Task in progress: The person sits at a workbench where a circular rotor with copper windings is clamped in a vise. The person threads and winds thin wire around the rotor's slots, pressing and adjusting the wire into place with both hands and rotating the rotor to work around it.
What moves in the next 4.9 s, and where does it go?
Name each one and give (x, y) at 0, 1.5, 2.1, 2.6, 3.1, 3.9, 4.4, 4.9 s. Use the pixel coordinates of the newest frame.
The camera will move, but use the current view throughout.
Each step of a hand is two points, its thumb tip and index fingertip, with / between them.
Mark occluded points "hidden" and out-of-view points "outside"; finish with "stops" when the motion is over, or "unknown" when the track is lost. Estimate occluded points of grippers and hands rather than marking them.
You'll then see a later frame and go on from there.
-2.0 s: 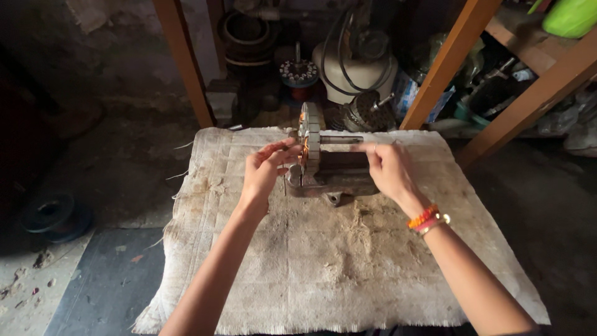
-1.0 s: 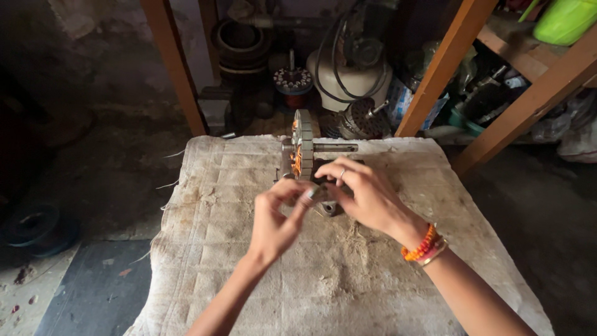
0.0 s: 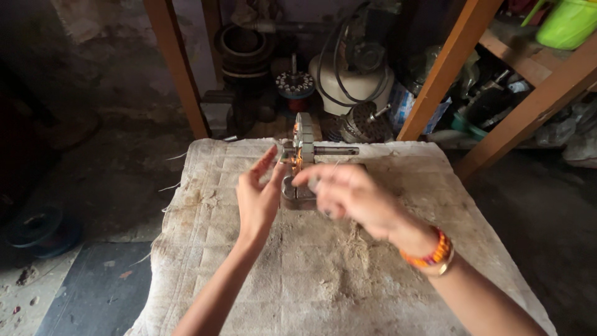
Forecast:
thin winding wire: (293, 171) (327, 186) (318, 162) (307, 178) (337, 142) (339, 209) (313, 179) (318, 158)
left hand: (282, 162)/(273, 145) (312, 200)/(326, 189) (265, 164)/(277, 154) (259, 159)/(268, 146) (284, 150)/(284, 142) (315, 221)/(334, 205) (304, 182)/(308, 176) (271, 162)/(279, 157)
right hand: (316, 187)/(297, 184) (333, 191)/(312, 175) (325, 166)/(319, 160) (315, 184)/(305, 178) (355, 142)/(338, 143) (357, 240)/(344, 245) (326, 177)/(318, 171) (326, 162)/(322, 154)

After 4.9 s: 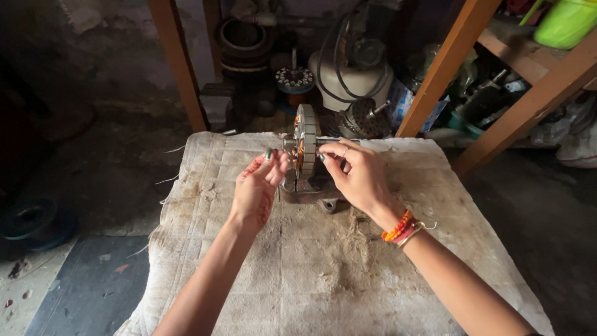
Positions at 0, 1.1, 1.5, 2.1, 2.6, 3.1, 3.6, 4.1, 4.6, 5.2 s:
thin winding wire: (317, 153) (322, 138) (328, 175) (324, 171) (320, 151) (306, 172) (319, 147) (328, 129) (334, 182) (325, 182)
left hand: (270, 157)/(278, 152) (288, 143)/(290, 135) (284, 161)/(289, 144) (311, 190)/(316, 181) (274, 152)/(282, 152) (281, 151)/(284, 145) (289, 146)/(291, 134) (289, 137)/(291, 128) (287, 167)/(297, 154) (311, 199)/(323, 189)
right hand: (326, 157)/(321, 149) (328, 142)/(323, 136) (338, 181)/(334, 174) (338, 172)/(324, 159) (329, 157)/(323, 151) (310, 178)/(314, 166) (332, 149)/(320, 147) (339, 136)/(330, 129) (354, 192)/(339, 181) (330, 178)/(310, 170)

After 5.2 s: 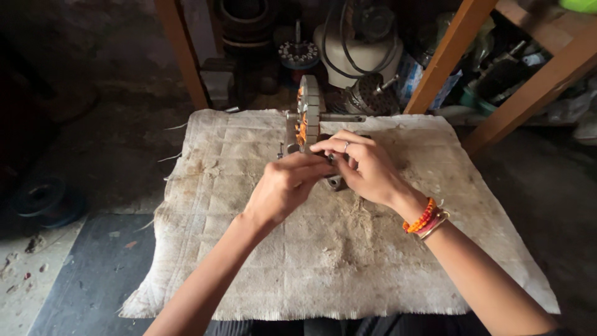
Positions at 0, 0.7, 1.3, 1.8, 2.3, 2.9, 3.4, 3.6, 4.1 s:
thin winding wire: (329, 160) (324, 127) (325, 109) (327, 104) (351, 139) (342, 150) (327, 122) (330, 119) (332, 111)
left hand: (315, 177)/(327, 167) (272, 126)/(279, 120) (295, 115)/(294, 101) (293, 105)/(294, 101) (287, 131)/(293, 114) (324, 169)/(336, 155) (288, 128)/(290, 116) (277, 123)/(284, 116) (296, 108)/(296, 109)
right hand: (335, 156)/(314, 147) (331, 131)/(328, 122) (336, 113)/(328, 111) (341, 108)/(330, 104) (363, 146)/(351, 135) (352, 150)/(335, 131) (337, 126)/(333, 120) (335, 125)/(331, 115) (350, 117)/(338, 113)

